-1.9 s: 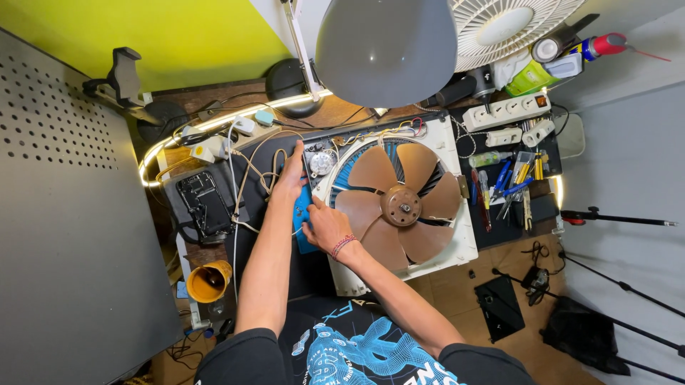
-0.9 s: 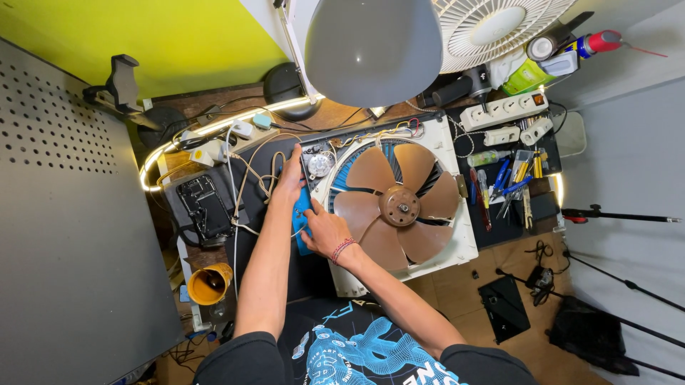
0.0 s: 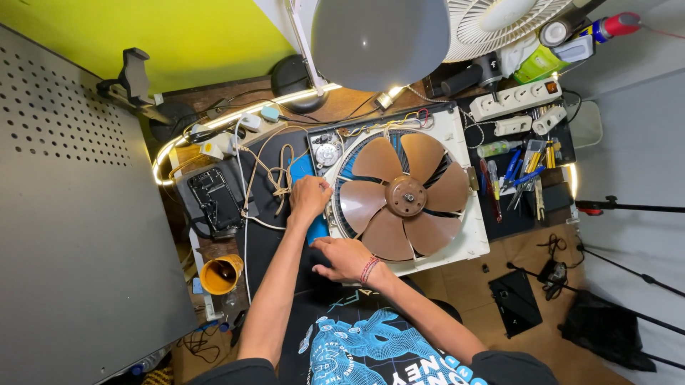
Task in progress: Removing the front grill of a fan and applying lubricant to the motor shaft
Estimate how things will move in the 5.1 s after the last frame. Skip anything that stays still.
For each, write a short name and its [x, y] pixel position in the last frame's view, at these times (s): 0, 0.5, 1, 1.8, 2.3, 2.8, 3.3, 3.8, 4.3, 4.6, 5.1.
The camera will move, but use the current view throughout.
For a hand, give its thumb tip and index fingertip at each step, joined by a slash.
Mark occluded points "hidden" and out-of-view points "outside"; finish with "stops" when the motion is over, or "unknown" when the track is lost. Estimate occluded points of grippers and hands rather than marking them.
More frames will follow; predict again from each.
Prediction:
right hand: [317, 268]/[314, 248] [317, 270]/[315, 249] [319, 271]/[317, 251] [317, 273]/[315, 255] [320, 274]/[319, 257] [390, 222]/[390, 210] [407, 215]/[417, 186] [397, 219]/[419, 189] [399, 223]/[410, 185] [391, 212]/[424, 190] [392, 216]/[421, 188]

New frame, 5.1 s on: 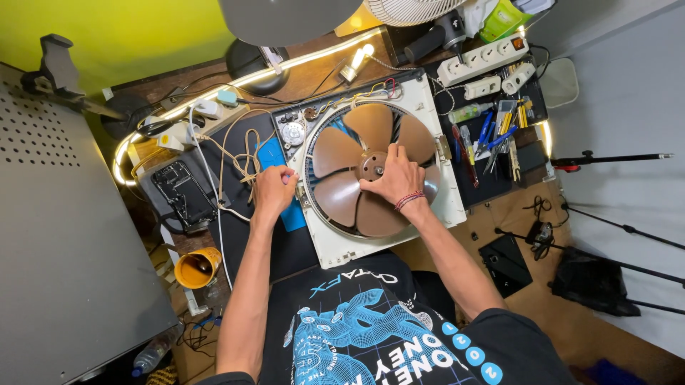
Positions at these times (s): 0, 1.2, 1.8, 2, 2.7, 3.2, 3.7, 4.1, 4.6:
left hand: [296, 178]/[294, 177] [298, 182]/[297, 180] [304, 191]/[288, 183] [306, 194]/[294, 187] [302, 196]/[301, 188] [302, 197]/[299, 186] [302, 193]/[299, 182] [303, 195]/[300, 185] [301, 198]/[299, 191]
right hand: [363, 187]/[390, 156] [377, 195]/[368, 158] [382, 197]/[372, 157] [374, 198]/[377, 157] [375, 201]/[381, 159] [367, 187]/[395, 161] [363, 193]/[391, 160] [378, 202]/[375, 160] [376, 201]/[372, 159]

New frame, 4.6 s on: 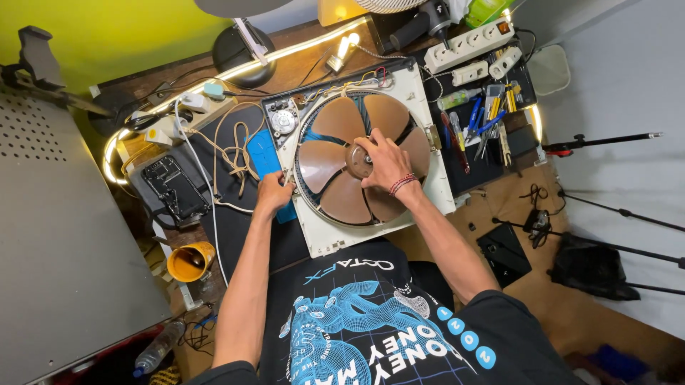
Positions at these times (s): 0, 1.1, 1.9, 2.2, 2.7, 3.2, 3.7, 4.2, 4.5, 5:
left hand: [291, 187]/[289, 181] [292, 185]/[287, 173] [291, 186]/[288, 175] [292, 186]/[290, 175] [292, 184]/[286, 170] [293, 184]/[284, 166] stops
right hand: [364, 185]/[358, 143] [359, 183]/[365, 140] [361, 182]/[360, 139] [366, 183]/[355, 141] [362, 182]/[362, 140] [350, 174]/[374, 140] [351, 178]/[369, 138] [352, 179]/[367, 138] [357, 180]/[365, 137] [369, 182]/[353, 141]

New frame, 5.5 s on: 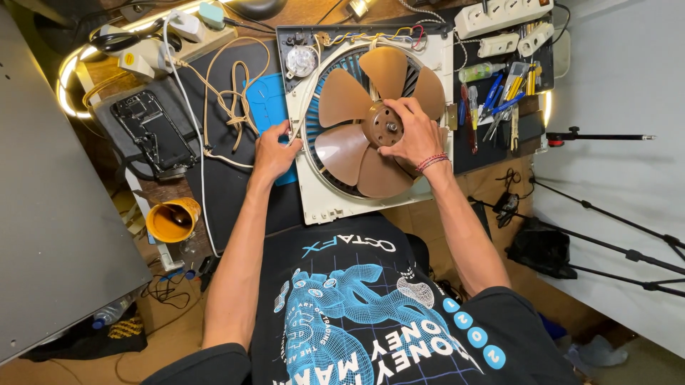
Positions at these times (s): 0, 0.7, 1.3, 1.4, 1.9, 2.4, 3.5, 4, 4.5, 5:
brown fan blade: [383, 124] [379, 130] [382, 133] [383, 133] [382, 132] [383, 137] [389, 132] [394, 129] [400, 134] [402, 134]
left hand: [300, 143]/[289, 121] [295, 144]/[287, 124] [297, 145]/[291, 125] [300, 145]/[295, 126] [312, 152]/[284, 106] [311, 157]/[285, 111] [318, 158]/[289, 115] [398, 146]/[401, 124] [399, 168]/[417, 117] [403, 145]/[419, 125]
right hand: [380, 151]/[386, 104] [369, 159]/[385, 111] [383, 163]/[380, 117] [383, 161]/[381, 116] [360, 153]/[382, 113] [361, 159]/[381, 120] [379, 157]/[385, 113] [419, 164]/[420, 153] [441, 162]/[448, 142] [457, 159]/[469, 112]

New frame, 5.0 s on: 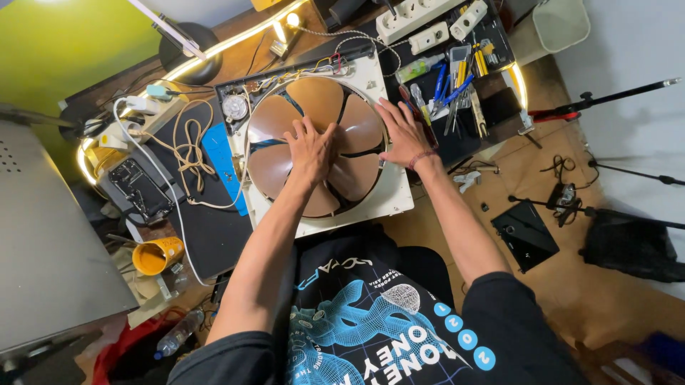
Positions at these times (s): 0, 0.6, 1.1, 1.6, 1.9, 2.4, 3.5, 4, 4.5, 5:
white square fan housing: [316, 148] [317, 152] [314, 152] [308, 148] [305, 146] [301, 146] [314, 146] stops
left hand: [323, 155]/[330, 133] [318, 176]/[328, 137] [316, 171]/[328, 136] [317, 171]/[302, 131] [316, 154]/[305, 131] [301, 159]/[302, 112] [309, 172]/[305, 129] [311, 174]/[309, 126] [303, 167]/[321, 146] [296, 169]/[301, 135]
right hand: [381, 158]/[374, 109] [382, 150]/[374, 122] [371, 147]/[368, 117] [364, 139]/[362, 95] [348, 145]/[341, 105] [357, 140]/[359, 102] [379, 136]/[388, 127] [386, 135]/[389, 130] stops

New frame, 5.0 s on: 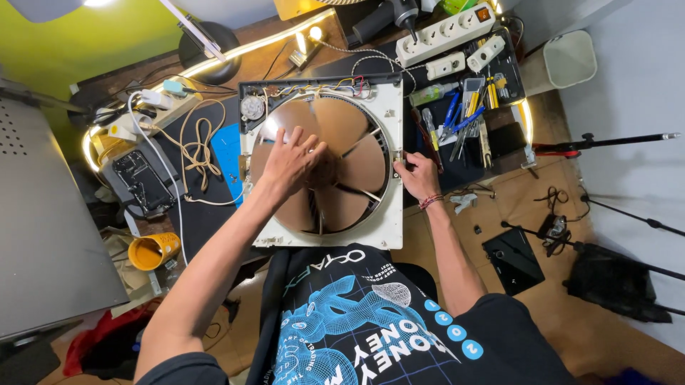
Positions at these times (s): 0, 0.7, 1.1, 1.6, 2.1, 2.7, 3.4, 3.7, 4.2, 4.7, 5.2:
left hand: [306, 182]/[315, 150] [305, 189]/[321, 150] [325, 184]/[299, 149] [324, 182]/[322, 144] [308, 192]/[314, 150] [311, 194]/[317, 149] [235, 184]/[229, 171] [231, 208]/[227, 196] [206, 209]/[207, 199] [158, 185]/[156, 174] [133, 151]/[105, 113]
right hand: [396, 165]/[398, 155] [396, 162]/[396, 154] [393, 157]/[395, 149] [394, 152]/[398, 142] [394, 152]/[399, 138] [393, 153]/[400, 140] [394, 150]/[403, 143] [395, 139]/[404, 126] [257, 167]/[243, 156] [171, 178]/[153, 168] [151, 136]/[133, 120]

